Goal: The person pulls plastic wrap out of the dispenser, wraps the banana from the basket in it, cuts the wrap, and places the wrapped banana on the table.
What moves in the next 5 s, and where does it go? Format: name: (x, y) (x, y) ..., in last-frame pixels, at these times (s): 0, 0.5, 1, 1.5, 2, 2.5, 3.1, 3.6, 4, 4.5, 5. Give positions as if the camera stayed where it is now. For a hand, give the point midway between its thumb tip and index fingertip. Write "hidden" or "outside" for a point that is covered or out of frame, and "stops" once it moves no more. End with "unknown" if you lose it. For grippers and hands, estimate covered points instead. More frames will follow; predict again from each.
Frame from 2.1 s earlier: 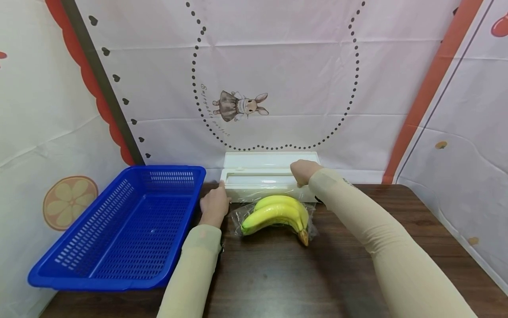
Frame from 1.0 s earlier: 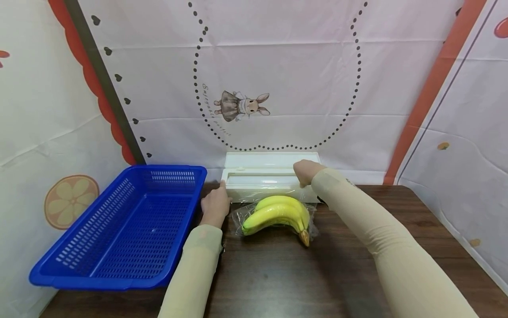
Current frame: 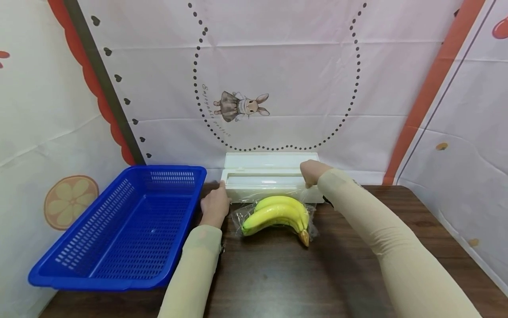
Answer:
right hand: (305, 186) (308, 187) (309, 186) (312, 186) (312, 187) (314, 187) (321, 186) (320, 186) (320, 183) (310, 184) (310, 187)

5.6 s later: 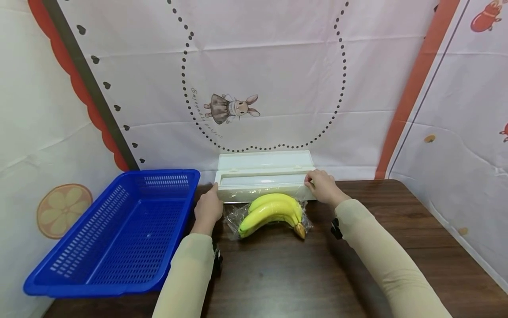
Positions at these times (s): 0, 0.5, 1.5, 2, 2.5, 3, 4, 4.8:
bunch of yellow bananas: (272, 210) (272, 210) (272, 210) (272, 210) (272, 210) (275, 212) (277, 211) (272, 223)
sheet of clear plastic wrap: (267, 212) (268, 213) (270, 218) (269, 219) (272, 217) (274, 216) (273, 216) (272, 225)
left hand: (215, 191) (220, 202) (224, 215) (222, 209) (225, 199) (247, 202) (265, 211) (283, 229)
right hand: (303, 185) (306, 188) (309, 208) (309, 208) (308, 204) (300, 199) (284, 210) (285, 214)

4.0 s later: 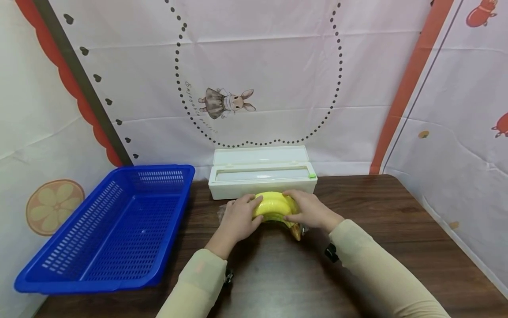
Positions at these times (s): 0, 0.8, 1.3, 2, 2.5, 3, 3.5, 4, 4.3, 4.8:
bunch of yellow bananas: (272, 207) (268, 219) (265, 214) (266, 211) stops
left hand: (261, 207) (279, 225) (278, 217) (275, 212) stops
right hand: (280, 206) (281, 210) (282, 205) (298, 209) (300, 209) (295, 203) (290, 193) (287, 196) (288, 196) (291, 198)

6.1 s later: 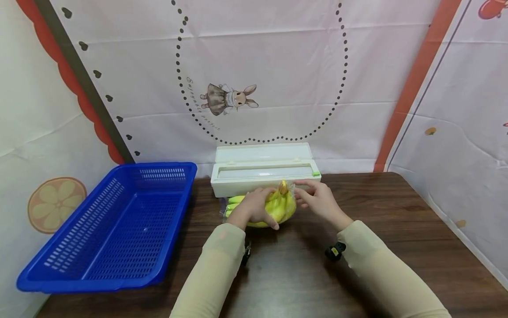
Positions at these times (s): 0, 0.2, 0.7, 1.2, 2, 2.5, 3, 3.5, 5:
bunch of yellow bananas: (265, 208) (265, 209) (266, 209) (267, 209) (267, 208) (269, 208) (268, 208) (270, 208) (276, 210)
sheet of clear plastic wrap: (265, 208) (265, 209) (266, 209) (267, 209) (267, 208) (269, 209) (268, 210) (269, 211) (275, 222)
left hand: (275, 207) (274, 207) (275, 208) (276, 209) (278, 207) (270, 209) (260, 213) (262, 220) (259, 232)
right hand: (293, 186) (292, 191) (289, 193) (288, 192) (285, 197) (288, 196) (288, 189) (285, 183) (284, 198)

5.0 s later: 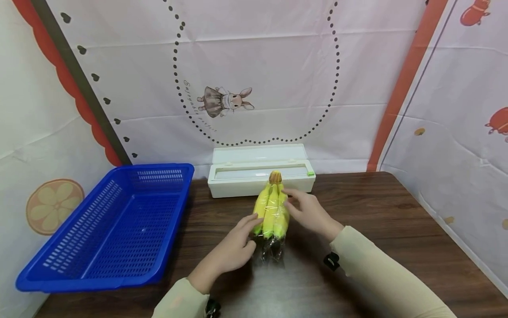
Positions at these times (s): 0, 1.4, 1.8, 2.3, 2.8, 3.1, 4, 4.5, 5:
sheet of clear plastic wrap: (271, 220) (273, 219) (273, 219) (273, 215) (274, 213) (275, 211) (275, 209) (274, 210) hidden
left hand: (256, 230) (260, 236) (262, 249) (260, 232) (263, 232) (265, 233) (270, 234) (270, 237) unknown
right hand: (279, 197) (278, 241) (276, 246) (278, 245) (274, 245) (280, 239) (276, 235) (275, 239) unknown

